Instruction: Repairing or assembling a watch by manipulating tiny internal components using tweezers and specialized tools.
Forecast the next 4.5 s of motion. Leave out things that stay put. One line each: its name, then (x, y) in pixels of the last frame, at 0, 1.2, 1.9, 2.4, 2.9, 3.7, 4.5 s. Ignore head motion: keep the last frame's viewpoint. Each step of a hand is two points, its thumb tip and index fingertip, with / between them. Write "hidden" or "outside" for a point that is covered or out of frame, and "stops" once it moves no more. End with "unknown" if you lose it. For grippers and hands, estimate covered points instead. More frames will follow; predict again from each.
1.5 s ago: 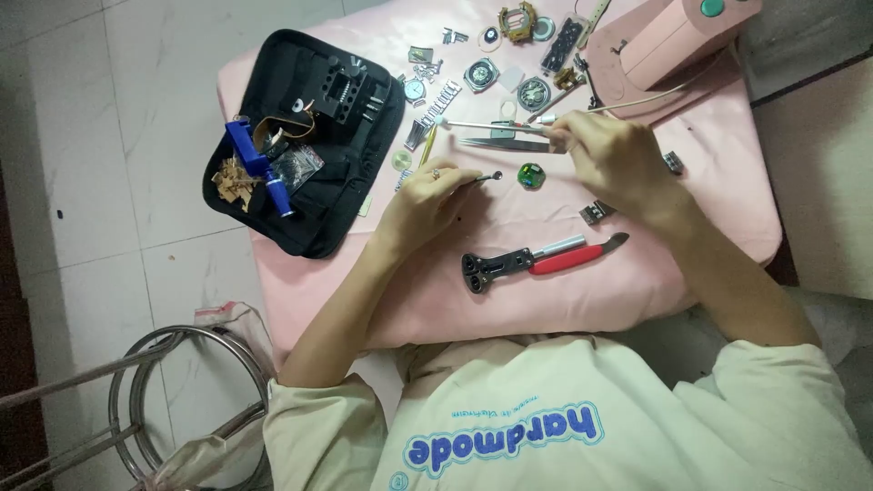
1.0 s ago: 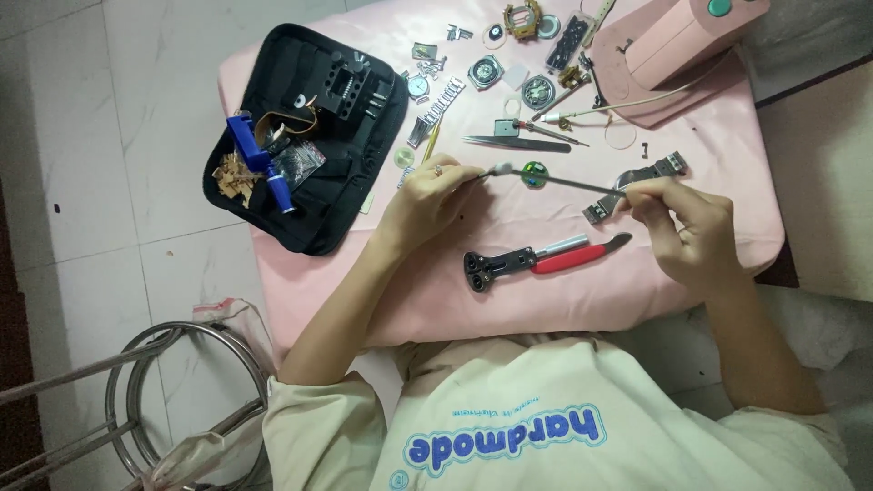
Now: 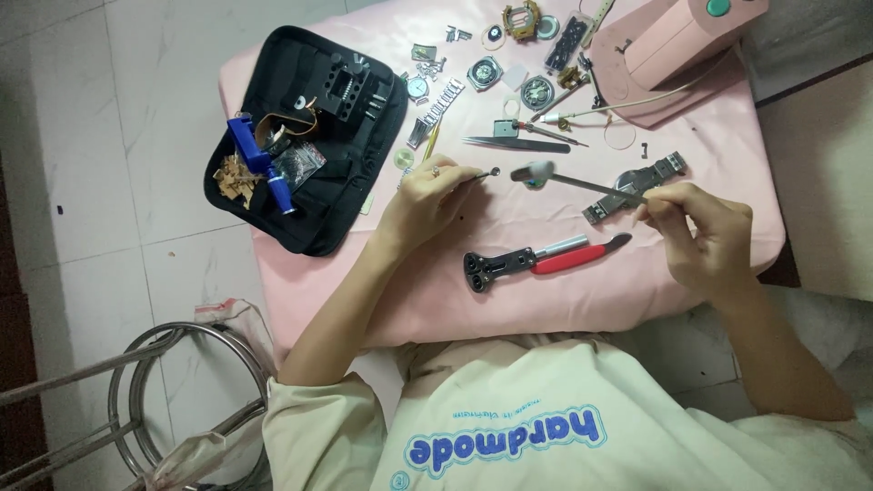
small watchmaker's hammer: (581, 184) (603, 83) (527, 124) (515, 157) (503, 159) (509, 160) (550, 135)
left hand: (471, 180)/(477, 171) (472, 180)/(482, 177) (470, 178)/(475, 178) (463, 186)/(476, 152) (466, 187)/(476, 175) stops
right hand: (655, 199)/(644, 212) (513, 161)/(532, 137) (478, 165)/(515, 185) (483, 174)/(496, 195) (481, 173)/(497, 189) (488, 172)/(496, 186) (510, 159)/(525, 186)

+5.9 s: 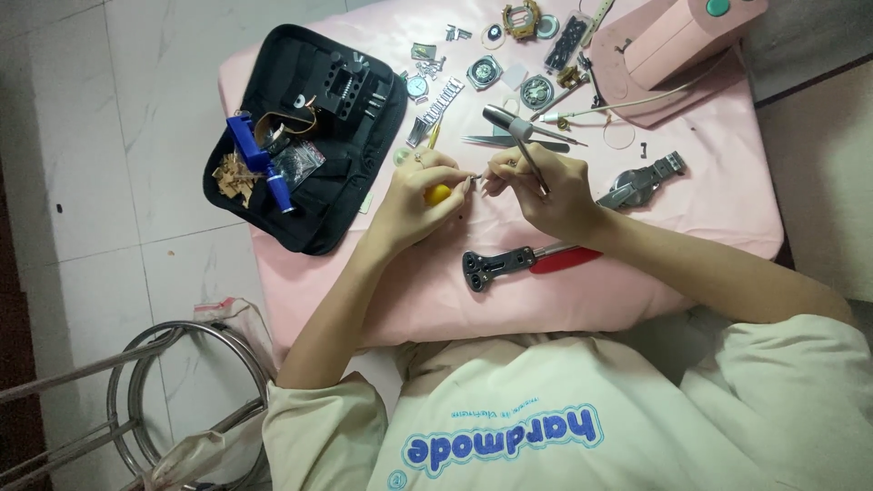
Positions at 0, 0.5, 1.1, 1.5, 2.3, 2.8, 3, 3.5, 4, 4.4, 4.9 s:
small watchmaker's hammer: (525, 149) (522, 137) (500, 191) (517, 153) (517, 155) (518, 155) (518, 155) (519, 154) (526, 144) (538, 135) (542, 134)
left hand: (465, 186)/(470, 176) (466, 184)/(470, 178) (465, 184)/(466, 177) (465, 184)/(469, 177) (467, 187)/(474, 176) (458, 179)/(471, 159) (454, 177)/(466, 154) (458, 186)/(472, 163) (464, 189)/(474, 173) stops
right hand: (488, 161)/(514, 187) (488, 155)/(515, 188) (489, 178)/(504, 201) (491, 164)/(509, 190) (490, 164)/(518, 195) (483, 164)/(518, 196) (487, 163)/(522, 198) (490, 164)/(522, 197) (497, 159)/(518, 190) (506, 158)/(534, 191) (507, 158)/(541, 192)

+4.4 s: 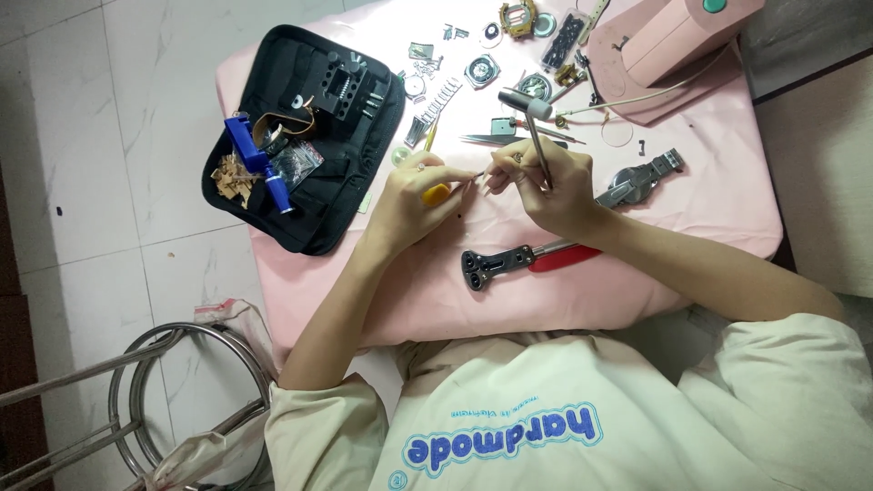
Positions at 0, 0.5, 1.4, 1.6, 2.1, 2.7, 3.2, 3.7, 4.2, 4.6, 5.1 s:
small watchmaker's hammer: (535, 134) (539, 132) (526, 148) (524, 147) (524, 148) (520, 145) (519, 144) (522, 145) (535, 138) (558, 100) (537, 125)
right hand: (503, 156)/(532, 189) (504, 156)/(539, 191) (489, 153)/(525, 192) (487, 152)/(526, 191) (484, 152)/(522, 192) (497, 153)/(533, 191) (494, 153)/(525, 188) (493, 155)/(513, 184) (506, 150)/(532, 190) (516, 133)/(537, 173) (506, 146)/(539, 188)

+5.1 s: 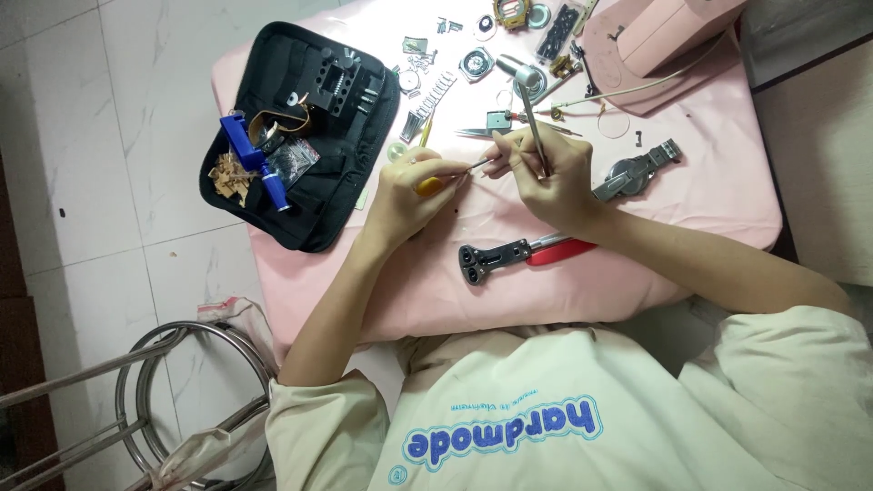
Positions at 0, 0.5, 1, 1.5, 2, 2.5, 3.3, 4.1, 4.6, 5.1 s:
small watchmaker's hammer: (531, 117) (539, 106) (531, 119) (540, 101) (521, 129) (521, 136) (512, 146) (503, 156) (560, 109) (578, 126)
left hand: (462, 178)/(470, 164) (465, 179)/(471, 168) (462, 180)/(469, 168) (461, 179)/(469, 165) (467, 177)/(480, 163) (471, 174)/(478, 163) (479, 170)/(484, 155) (478, 177)/(489, 160) (476, 178)/(486, 168) (474, 178)/(480, 171)
right hand: (500, 139)/(533, 180) (503, 132)/(532, 174) (493, 145)/(534, 184) (504, 129)/(537, 171) (490, 145)/(528, 182) (486, 147)/(525, 185) (495, 153)/(524, 186) (482, 152)/(513, 188) (549, 142)/(541, 165) (582, 149)/(581, 150)

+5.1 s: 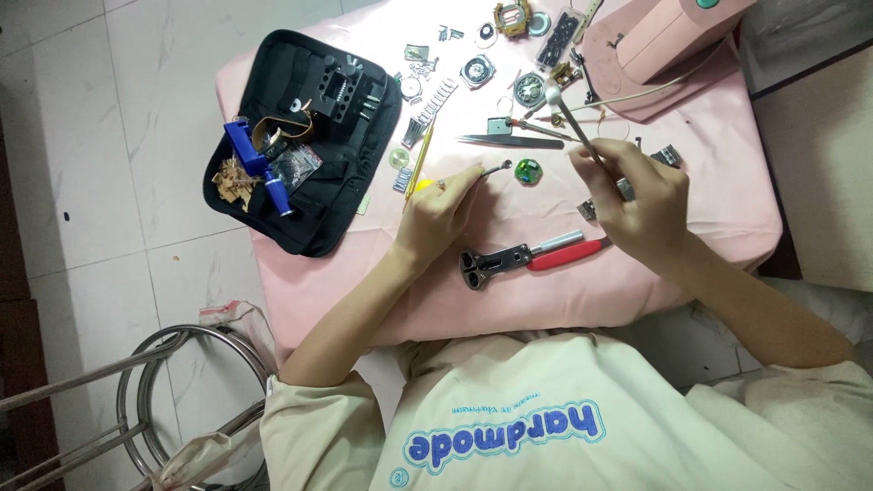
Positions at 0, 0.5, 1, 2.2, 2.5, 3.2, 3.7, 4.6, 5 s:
small watchmaker's hammer: (578, 132) (553, 159) (552, 166) (545, 180) (546, 179) (542, 172) (542, 182) (553, 169) (543, 167)
right hand: (582, 155)/(582, 155) (582, 166)/(572, 177) (581, 176)/(568, 186) (569, 196)/(554, 199) (575, 194)/(565, 202) (564, 189)/(551, 196) (563, 198)/(551, 198) (578, 186)/(568, 183) (571, 183)/(557, 182)

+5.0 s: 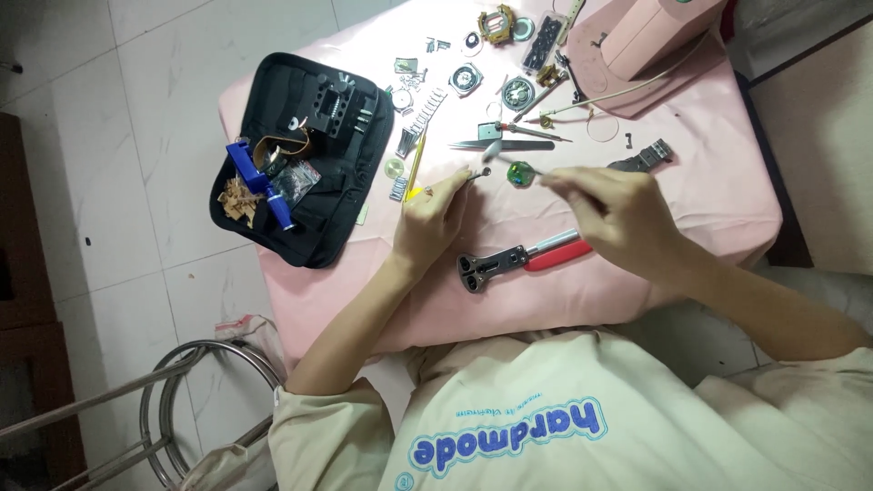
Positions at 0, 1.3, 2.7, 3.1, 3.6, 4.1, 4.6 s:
small watchmaker's hammer: (529, 169) (553, 158) (535, 180) (533, 174) (520, 186) (524, 178) (520, 185)
right hand: (558, 183)/(544, 183) (575, 180)/(559, 186) (558, 190)/(548, 195) (560, 193)/(550, 198) (547, 199)/(535, 202) (542, 188)/(535, 186) (541, 196)/(529, 193)

